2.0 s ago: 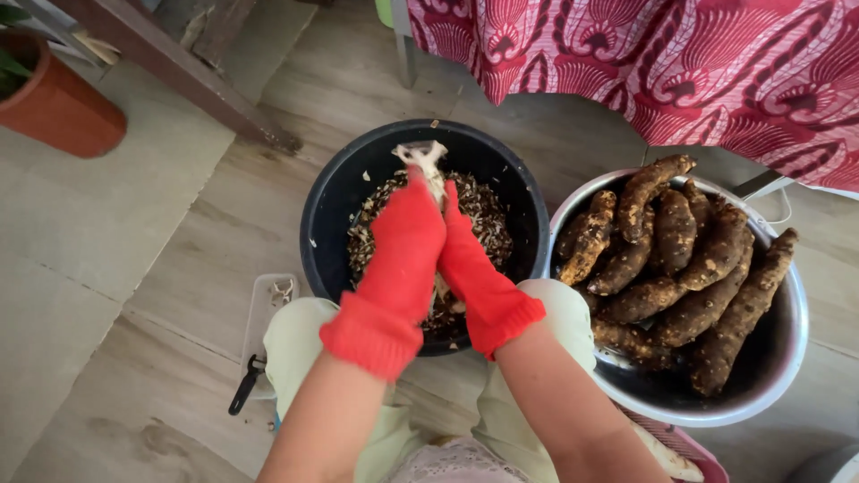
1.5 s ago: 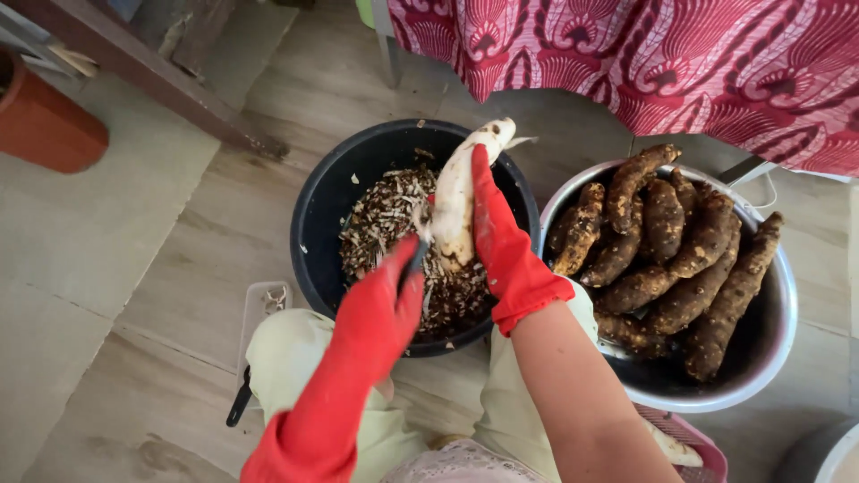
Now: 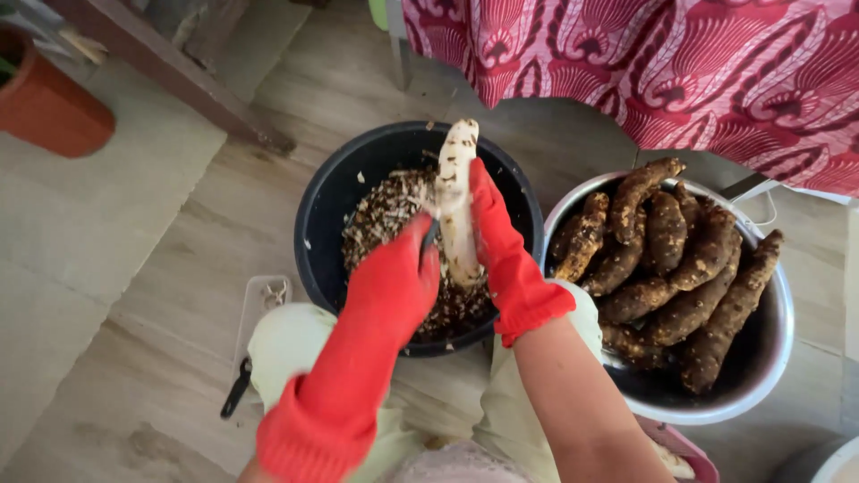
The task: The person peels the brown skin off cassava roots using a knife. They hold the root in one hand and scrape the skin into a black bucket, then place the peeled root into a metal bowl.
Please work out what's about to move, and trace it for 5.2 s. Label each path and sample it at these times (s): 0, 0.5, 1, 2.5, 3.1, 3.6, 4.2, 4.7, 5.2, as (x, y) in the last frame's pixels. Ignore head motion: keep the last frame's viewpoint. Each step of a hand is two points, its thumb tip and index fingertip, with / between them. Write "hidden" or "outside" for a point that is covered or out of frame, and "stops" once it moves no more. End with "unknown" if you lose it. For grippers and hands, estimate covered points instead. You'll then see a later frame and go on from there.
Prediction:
peeled white cassava root: (458, 203) (452, 210) (450, 223) (479, 213) (458, 209) (452, 225) (439, 237) (437, 241) (441, 247)
black-handled peeler: (431, 228) (424, 191) (409, 220) (370, 199) (424, 229) (407, 165) (403, 187) (394, 181) (400, 181)
left hand: (429, 242)/(430, 213) (431, 205)/(431, 188) (402, 238)/(410, 216) (375, 199)/(386, 214) (420, 248)/(422, 213) (399, 191)/(401, 159) (398, 206)/(400, 184) (396, 198)/(393, 178) (396, 197)/(397, 179)
right hand: (468, 164)/(455, 156) (444, 165)/(440, 157) (459, 169)/(427, 183) (527, 160)/(495, 145) (472, 219)/(484, 162) (470, 163)/(442, 178) (409, 227)/(437, 173) (399, 256)/(424, 170) (402, 253)/(436, 186)

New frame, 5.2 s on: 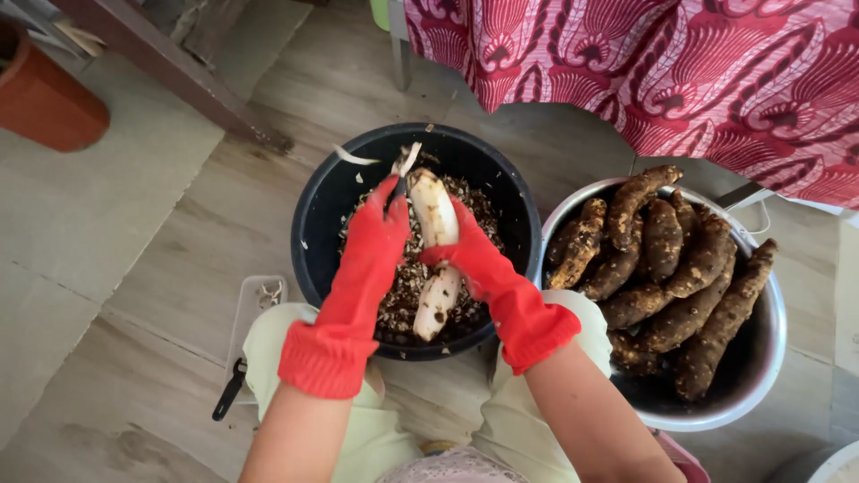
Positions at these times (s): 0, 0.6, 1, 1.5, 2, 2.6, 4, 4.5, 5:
peeled white cassava root: (439, 251) (436, 243) (452, 230) (451, 223) (442, 216) (440, 214) (516, 221) (537, 229) (536, 218)
black-handled peeler: (400, 184) (399, 193) (424, 246) (428, 242) (419, 207) (424, 235) (427, 300) stops
yellow-handled peeling knife: hidden hidden hidden hidden hidden hidden (394, 275) (381, 284) (375, 262)
left hand: (395, 200)/(397, 182) (405, 211)/(396, 193) (425, 267)/(428, 228) (429, 257)/(427, 226) (421, 227)/(414, 203) (433, 249)/(426, 224) (423, 290)/(412, 289) (405, 291)/(388, 288) (387, 264)/(378, 269)
right hand: (400, 257)/(435, 190) (414, 224)/(444, 188) (418, 228)/(445, 197) (425, 229)/(452, 199) (435, 242)/(449, 196) (444, 238)/(447, 192) (532, 171)/(523, 179) (596, 181)/(559, 181) (606, 175)/(578, 172)

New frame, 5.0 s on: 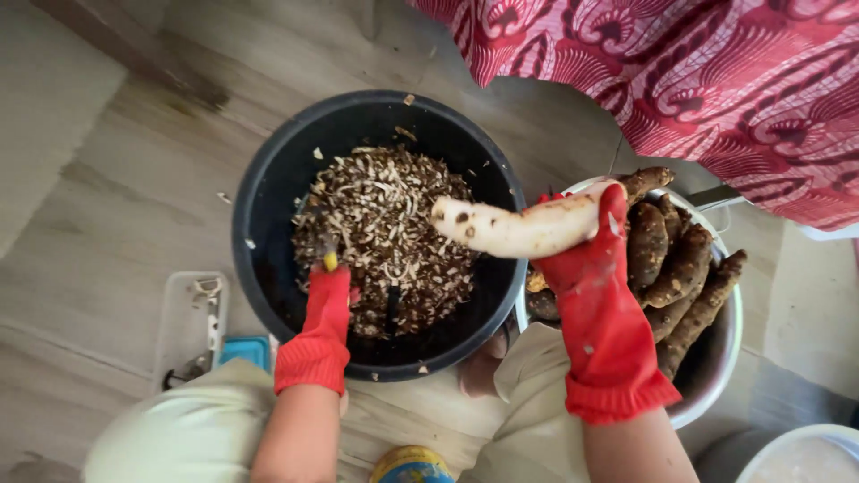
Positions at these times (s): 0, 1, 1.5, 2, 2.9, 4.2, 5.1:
peeled white cassava root: (526, 232) (499, 166) (506, 170) (522, 172) (512, 178) (505, 174) (556, 177)
yellow-handled peeling knife: (330, 259) (378, 160) (426, 195) (427, 201) (439, 209) (435, 212) (423, 173)
left hand: (345, 263)/(333, 266) (390, 163)/(393, 154) (442, 199)/(408, 134) (446, 206)/(410, 127) (463, 213)/(428, 134) (460, 218)/(417, 141) (440, 160)/(425, 117)
right hand: (615, 197)/(575, 182) (546, 135)/(512, 139) (545, 146)/(514, 142) (571, 141)/(543, 131) (562, 156)/(526, 158) (533, 155)/(516, 149) (524, 170)/(549, 136)

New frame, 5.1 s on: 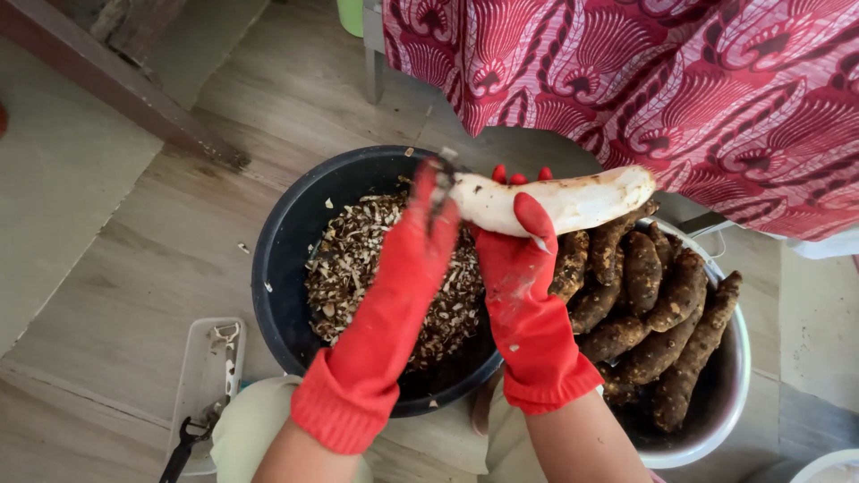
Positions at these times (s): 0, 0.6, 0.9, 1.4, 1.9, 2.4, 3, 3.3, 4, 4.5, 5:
peeled white cassava root: (553, 207) (576, 198) (568, 193) (572, 191) (574, 195) (574, 196) (587, 187) (584, 185) (593, 185) (585, 186) (585, 195)
yellow-handled peeling knife: (435, 208) (439, 238) (441, 224) (426, 226) (435, 220) (419, 208) (424, 218) (433, 229) (440, 229) (460, 221) (476, 218)
left hand: (449, 196)/(435, 161) (445, 246)/(427, 195) (451, 227)/(430, 186) (424, 242)/(429, 208) (424, 249)/(428, 210) (421, 223)/(419, 210) (421, 236)/(408, 216) (428, 243)/(418, 221) (437, 237)/(427, 237) (448, 239)/(448, 203) (460, 267)/(457, 196)
right hand: (524, 201)/(544, 172) (537, 220)/(569, 157) (520, 207)/(555, 153) (523, 207)/(558, 153) (500, 225)/(549, 157) (537, 209)/(570, 160) (536, 216)/(570, 149) (518, 232)/(547, 156) (557, 217)/(578, 146) (529, 216)/(569, 145) (510, 216)/(567, 151)

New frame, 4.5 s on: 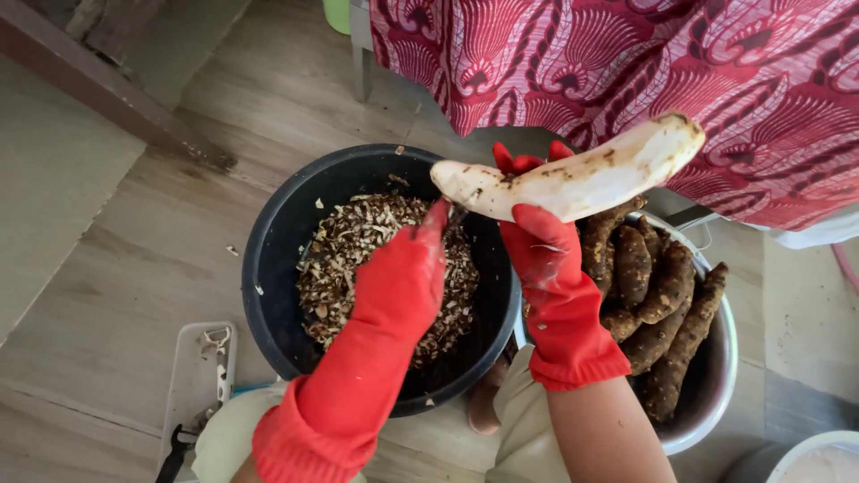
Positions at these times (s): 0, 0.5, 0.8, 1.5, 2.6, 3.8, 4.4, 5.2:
peeled white cassava root: (573, 185) (574, 194) (573, 198) (531, 189) (495, 209) (495, 217) (485, 220) (482, 217)
yellow-handled peeling knife: (450, 221) (466, 218) (470, 215) (387, 169) (453, 294) (451, 303) (457, 288) (455, 284)
left hand: (438, 239)/(438, 203) (451, 267)/(446, 196) (460, 259)/(451, 191) (385, 176)/(380, 163) (480, 304)/(478, 259) (474, 313)/(479, 284) (467, 285)/(482, 274) (464, 294)/(466, 264)
right hand: (518, 215)/(557, 144) (499, 216)/(555, 150) (493, 211)/(551, 153) (492, 208)/(514, 168) (535, 183)/(459, 196) (534, 196)/(466, 213) (521, 195)/(462, 217) (507, 202)/(465, 194)

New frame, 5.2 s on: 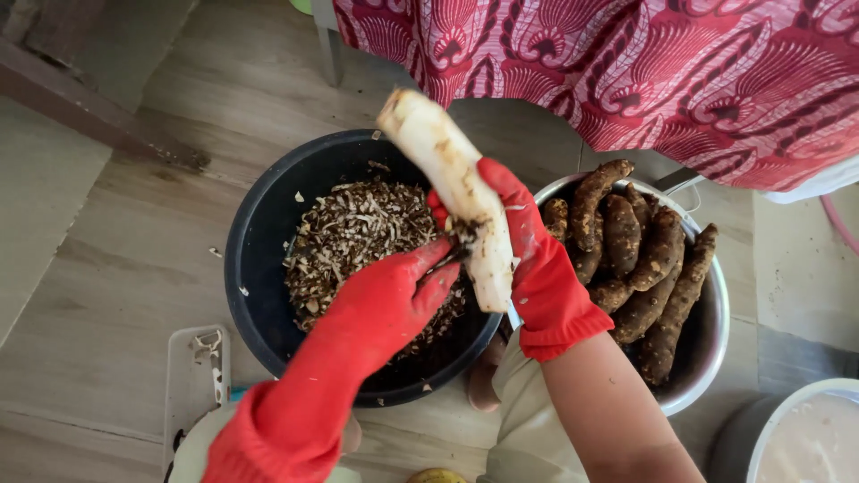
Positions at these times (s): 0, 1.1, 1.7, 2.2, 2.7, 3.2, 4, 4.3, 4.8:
peeled white cassava root: (463, 192) (463, 204) (476, 198) (466, 187) (502, 155) (406, 219) (425, 207) stops
yellow-handled peeling knife: (440, 263) (368, 262) (440, 239) (405, 304) (386, 279) (340, 220) (361, 240) (389, 197) (394, 202)
left hand: (450, 272)/(451, 241) (411, 255)/(414, 228) (452, 251)/(448, 244) (441, 251)/(437, 249) (410, 227)/(407, 227) (360, 156)/(342, 146) (396, 216)/(385, 189) (390, 222)/(400, 190) (382, 193)/(396, 175)
right hand: (487, 174)/(444, 168) (500, 172)/(446, 171) (481, 204)/(458, 186) (470, 173)/(457, 144) (569, 143)/(481, 129) (415, 191)/(387, 219) (457, 208)/(447, 167) (449, 229)/(448, 172) (432, 176)/(423, 155)

